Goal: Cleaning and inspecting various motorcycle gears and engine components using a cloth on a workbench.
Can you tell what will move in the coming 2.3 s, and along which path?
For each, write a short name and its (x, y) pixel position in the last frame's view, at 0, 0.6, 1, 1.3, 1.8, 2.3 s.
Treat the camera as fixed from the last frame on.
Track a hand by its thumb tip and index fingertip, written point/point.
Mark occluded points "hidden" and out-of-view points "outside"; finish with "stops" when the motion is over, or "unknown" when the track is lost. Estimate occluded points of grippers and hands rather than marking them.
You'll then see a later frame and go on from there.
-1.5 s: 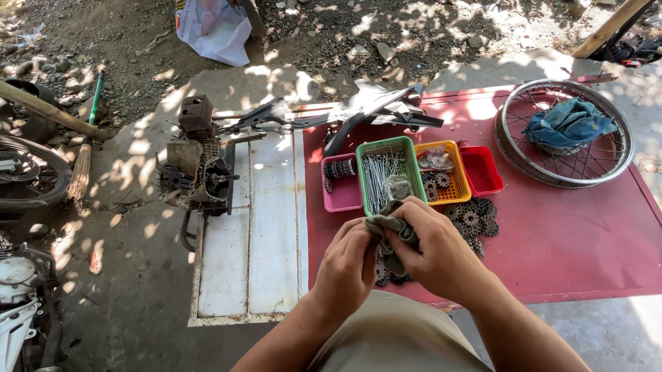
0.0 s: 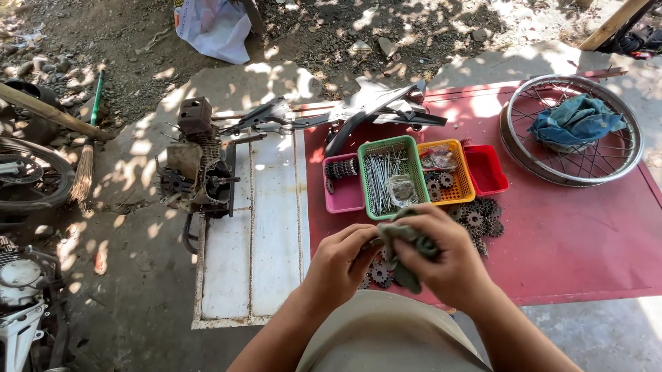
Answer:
dark green cloth: (408, 248) (414, 248) (399, 247) (412, 248) (415, 233) (398, 257)
left hand: (377, 249)/(384, 232) (376, 250)/(382, 235) (370, 249)/(372, 247) (370, 245)/(371, 243) (371, 251)/(369, 256) (362, 256)/(365, 258)
right hand: (399, 251)/(392, 229) (403, 242)/(395, 226) (386, 238)/(384, 241) (399, 239)/(393, 227) (401, 216)/(401, 218) (384, 247)/(383, 241)

